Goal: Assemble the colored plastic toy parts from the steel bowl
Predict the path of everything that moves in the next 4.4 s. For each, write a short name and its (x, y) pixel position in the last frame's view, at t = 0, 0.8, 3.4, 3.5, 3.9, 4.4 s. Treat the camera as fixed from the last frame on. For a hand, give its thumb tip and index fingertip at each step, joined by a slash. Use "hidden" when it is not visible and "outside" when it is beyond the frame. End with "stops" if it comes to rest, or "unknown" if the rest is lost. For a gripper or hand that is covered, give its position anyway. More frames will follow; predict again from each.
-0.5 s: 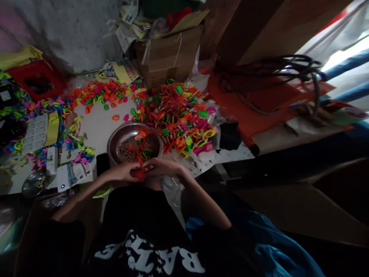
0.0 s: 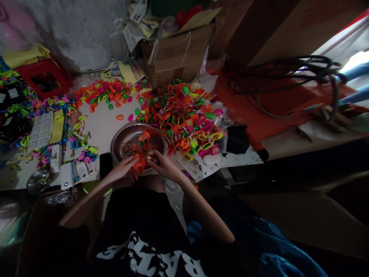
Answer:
orange plastic toy part: (140, 163) (138, 160) (135, 187) (137, 186) (133, 192) (180, 118)
left hand: (139, 159)/(140, 161) (141, 166)/(142, 163) unknown
right hand: (148, 161)/(147, 158) (147, 164)/(146, 161) (139, 190)/(143, 193) (140, 184)/(144, 189) (141, 184)/(140, 187) (184, 122)/(179, 130)

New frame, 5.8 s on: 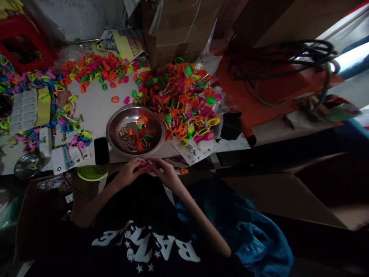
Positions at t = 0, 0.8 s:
left hand: (147, 168)/(148, 167) (143, 164)/(140, 161)

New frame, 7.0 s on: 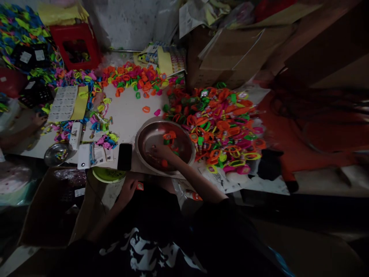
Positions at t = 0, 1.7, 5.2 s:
bunch of small metal pieces: (153, 152) (153, 143) hidden
left hand: (137, 181)/(138, 185) (145, 188)/(144, 184) unknown
right hand: (152, 152)/(154, 149) (151, 143)/(155, 143) unknown

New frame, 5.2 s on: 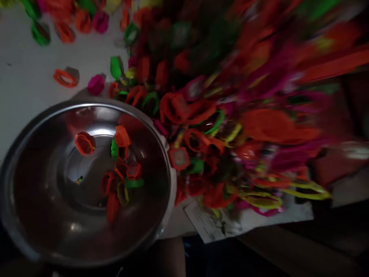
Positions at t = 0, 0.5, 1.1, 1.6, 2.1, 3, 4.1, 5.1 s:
orange plastic toy shell: (85, 143) (85, 143) (85, 143) (85, 143) (85, 143) (85, 143) (31, 248) outside

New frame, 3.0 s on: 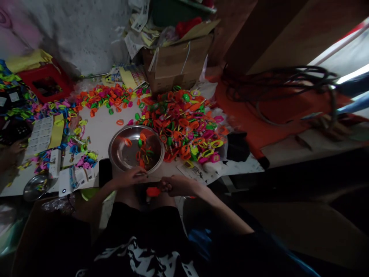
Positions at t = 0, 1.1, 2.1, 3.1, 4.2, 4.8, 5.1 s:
orange plastic toy shell: (128, 142) (127, 159) (144, 174) (143, 178) (140, 179) (141, 187) (142, 188)
bunch of small metal pieces: hidden (158, 167) (161, 175) (159, 182) (157, 183) (161, 189) (161, 190)
left hand: (144, 180)/(146, 173) (131, 158)/(125, 164) (148, 181)/(142, 175) (146, 183)/(144, 178) (144, 186)/(141, 183) (148, 193)/(145, 186) (148, 193)/(146, 187)

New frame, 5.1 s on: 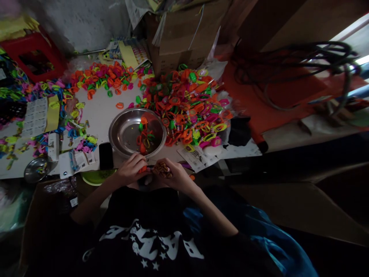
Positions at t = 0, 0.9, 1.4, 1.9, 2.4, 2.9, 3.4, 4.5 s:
orange plastic toy shell: (142, 148) (142, 148) (142, 143) (150, 153) (154, 154) (151, 156) (149, 157) (149, 163)
bunch of small metal pieces: (163, 169) (193, 143) (174, 150) (165, 151) (169, 150) (170, 160) (170, 162) (170, 167)
left hand: (150, 172)/(147, 168) (139, 148)/(139, 146) (143, 146)/(141, 145) (149, 156)/(151, 152) (155, 156)/(152, 153) (154, 156)/(150, 154) (145, 160)/(150, 159) (150, 164)/(149, 161)
right hand: (157, 174)/(156, 167) (190, 143)/(189, 144) (167, 153)/(169, 151) (156, 156)/(155, 148) (160, 156)/(162, 150) (162, 163)/(158, 154) (160, 167)/(157, 160) (160, 172)/(155, 163)

